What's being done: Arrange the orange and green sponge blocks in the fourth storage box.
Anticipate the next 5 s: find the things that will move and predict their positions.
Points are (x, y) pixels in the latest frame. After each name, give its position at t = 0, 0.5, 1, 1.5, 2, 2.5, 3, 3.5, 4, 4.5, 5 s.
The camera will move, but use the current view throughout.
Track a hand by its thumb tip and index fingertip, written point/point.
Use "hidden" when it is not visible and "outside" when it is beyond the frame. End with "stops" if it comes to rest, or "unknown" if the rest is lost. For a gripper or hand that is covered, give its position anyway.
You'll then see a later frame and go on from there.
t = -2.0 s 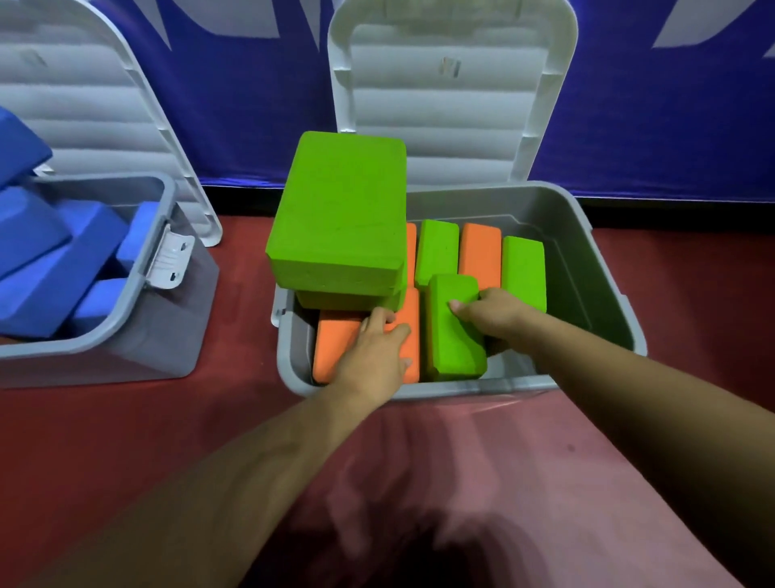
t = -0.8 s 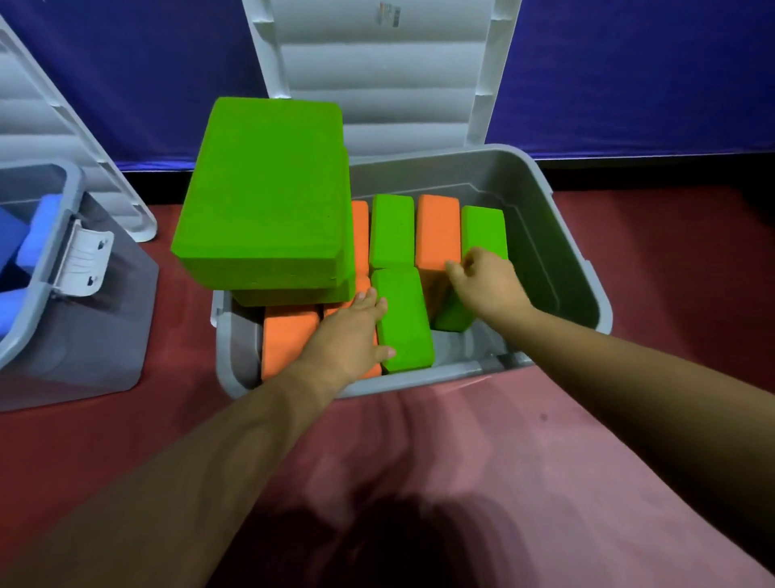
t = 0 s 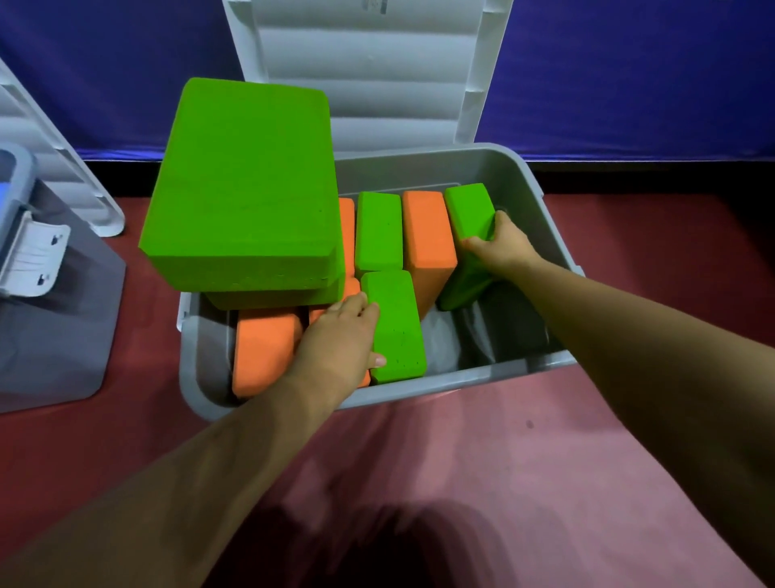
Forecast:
green sponge block: (470, 233) (484, 219) stops
green sponge block: (243, 182) (243, 182) (243, 182) (274, 129) (501, 197) (476, 287) (439, 303) (428, 313) (435, 315) stops
green sponge block: (276, 296) (276, 296) (276, 296) (276, 296) (276, 296) (276, 296) (276, 296) (276, 296) (304, 169) (572, 217) (491, 310)
left hand: (387, 353)/(378, 294) (385, 352)/(376, 292) (385, 286)/(392, 268) (258, 159)/(184, 124) (422, 363)/(397, 308) (388, 359)/(385, 311) (379, 363)/(378, 311) (342, 260)/(344, 236) (306, 226)/(269, 228) (464, 337)/(417, 265) (451, 311)/(426, 262)
right hand: (464, 240)/(490, 225) (429, 264)/(435, 218) (363, 184)/(379, 207) (316, 149)/(323, 136) (538, 75)/(543, 81) (440, 178)/(474, 210) (436, 271)/(463, 255) (411, 247)/(439, 225) (326, 186)/(378, 173) (583, 110)/(612, 83) (482, 267)/(504, 235)

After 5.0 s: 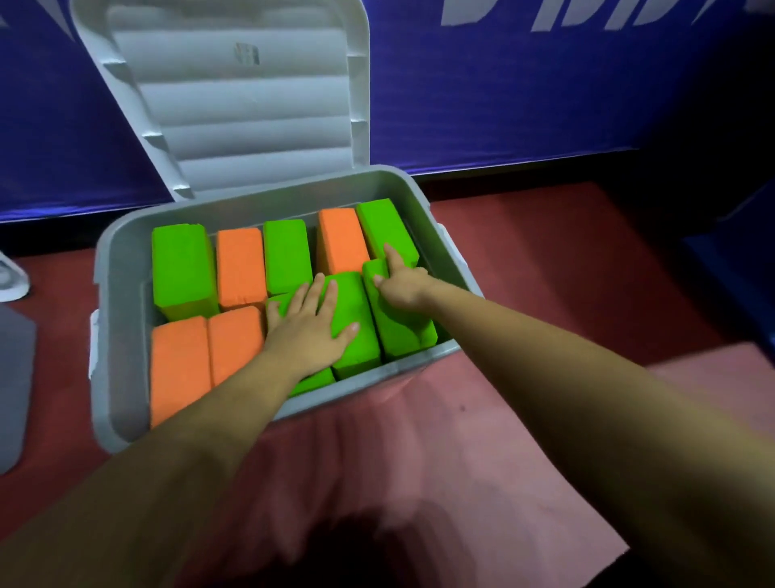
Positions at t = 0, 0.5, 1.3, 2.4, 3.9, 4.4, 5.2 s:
green sponge block: (386, 230) (386, 230) (386, 230) (386, 230) (378, 232) (365, 228) (365, 228)
green sponge block: (401, 312) (390, 319) (391, 316) (396, 331) stops
left hand: (358, 319)/(332, 279) (352, 334)/(330, 288) (269, 327)/(253, 292) (215, 268)/(188, 243) (314, 314)/(291, 274) (332, 314)/(324, 275) (239, 310)/(196, 278)
right hand: (378, 276)/(397, 245) (377, 296)/(391, 261) (350, 298)/(390, 253) (251, 292)/(270, 255) (339, 283)/(359, 240) (347, 284)/(366, 261) (347, 284)/(364, 255)

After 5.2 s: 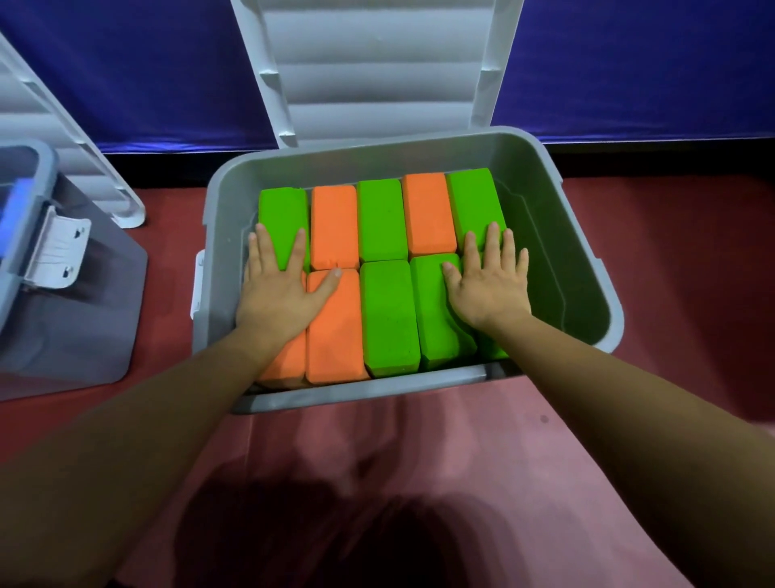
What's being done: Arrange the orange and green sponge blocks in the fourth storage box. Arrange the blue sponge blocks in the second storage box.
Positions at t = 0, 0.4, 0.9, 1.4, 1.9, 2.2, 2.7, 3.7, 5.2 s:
left hand: (334, 273)/(295, 231) (337, 266)/(314, 221) (285, 191)/(251, 142) unknown
right hand: (450, 262)/(473, 232) (447, 258)/(472, 227) (433, 147)/(481, 141) unknown

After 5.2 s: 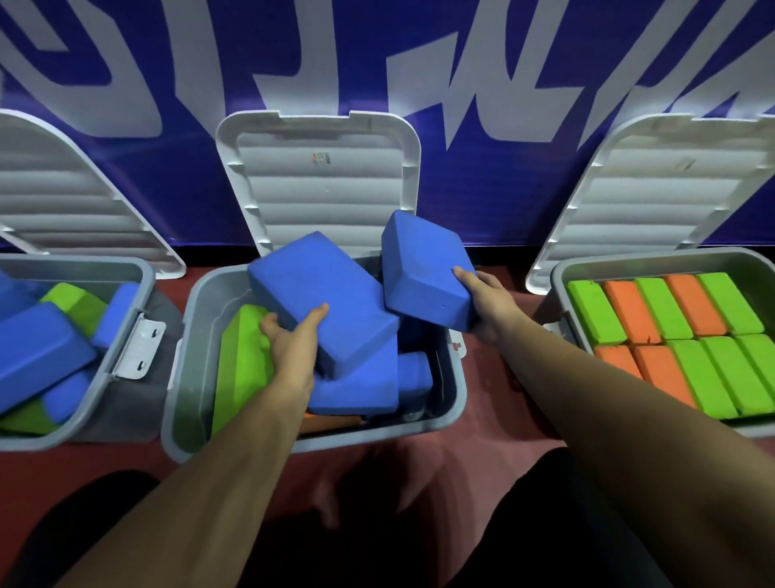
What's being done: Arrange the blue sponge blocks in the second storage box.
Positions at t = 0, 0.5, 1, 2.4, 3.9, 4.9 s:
blue sponge block: (426, 270) (450, 296) (436, 334) (406, 280) stops
blue sponge block: (323, 299) (395, 256) (429, 263) (422, 256) (373, 324) (350, 306)
blue sponge block: (357, 382) (357, 382) (357, 382) (323, 319) (351, 252) (319, 334)
green sponge block: (243, 366) (243, 366) (243, 366) (243, 366) (243, 366) (217, 365)
left hand: (327, 305)/(288, 311) (367, 256)/(364, 248) (402, 268)/(390, 260) (316, 318)/(285, 308) (309, 266)/(302, 272) (236, 372)/(198, 328)
right hand: (451, 269)/(462, 274) (457, 285)/(472, 274) (474, 264)/(451, 280) (387, 294)/(407, 278) (336, 240)/(357, 214) (266, 364)/(284, 356)

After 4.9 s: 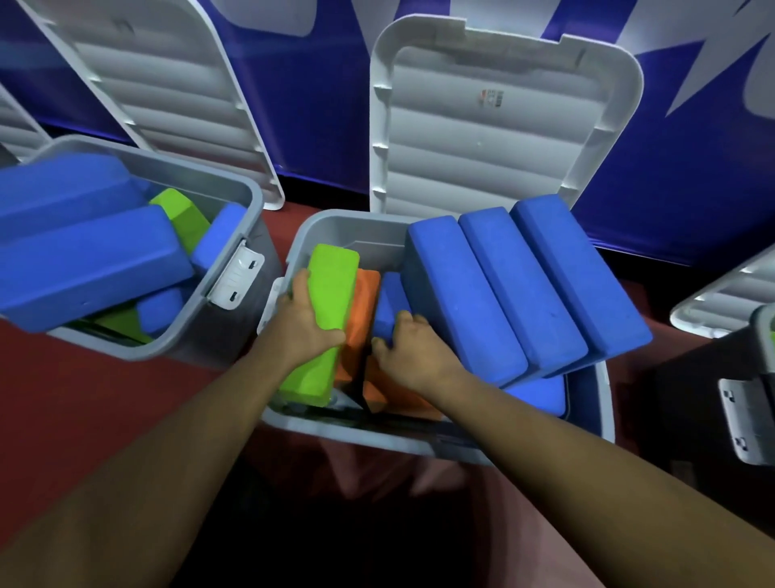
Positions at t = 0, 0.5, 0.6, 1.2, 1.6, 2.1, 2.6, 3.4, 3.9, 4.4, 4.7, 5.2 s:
green sponge block: (321, 321) (315, 318) (309, 286) (342, 198) (523, 202) (517, 224) (533, 220) stops
orange sponge block: (358, 321) (358, 321) (358, 321) (358, 321) (358, 321) (358, 321) (351, 306) (358, 306) (332, 312) (313, 327) (323, 313) (333, 281)
left hand: (339, 335)/(307, 273) (327, 328)/(304, 267) (319, 300)/(285, 243) (291, 214)/(304, 201) (445, 171)/(419, 183) (468, 202)/(429, 181) (303, 302)/(292, 296) (294, 304)/(293, 289) (293, 303)/(291, 286) (291, 306)/(282, 279) (301, 308)/(302, 308) (314, 304)/(323, 274)
right hand: (378, 338)/(397, 332) (355, 373)/(379, 343) (359, 366)/(380, 341) (367, 207)/(403, 207) (587, 162)/(673, 159) (602, 195)/(692, 157) (314, 322)/(332, 312) (327, 349)/(351, 313) (313, 324)/(349, 305) (310, 305)/(341, 294) (325, 323)/(344, 311) (345, 290)/(357, 293)

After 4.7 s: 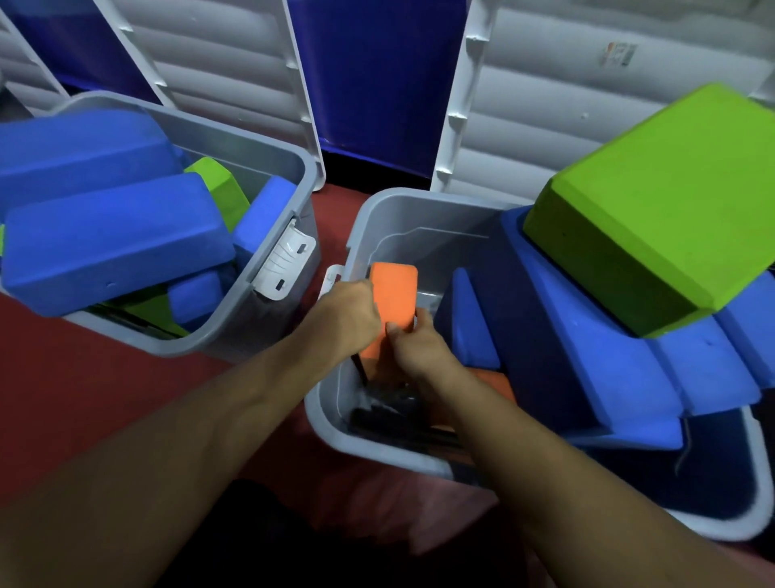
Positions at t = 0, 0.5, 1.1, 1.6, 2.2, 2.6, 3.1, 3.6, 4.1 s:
green sponge block: (660, 206) (660, 206) (660, 206) (618, 210) (453, 193) (413, 302) (393, 350) (388, 359) (410, 379)
orange sponge block: (390, 309) (402, 271) (477, 268) stops
left hand: (367, 302)/(364, 302) (377, 299)/(386, 263) (485, 129)/(488, 150) (629, 197)/(582, 184) (386, 201)/(397, 176) (485, 224)/(410, 200) (479, 324)/(419, 217) (411, 341)/(384, 274) (437, 367)/(429, 316)
right hand: (389, 321)/(407, 308) (414, 283)/(423, 287) (559, 75)/(568, 50) (766, 164)/outside (567, 121)/(655, 81) (464, 282)/(468, 255) (469, 354)/(452, 332) (455, 392)/(471, 368) (446, 406)/(475, 358)

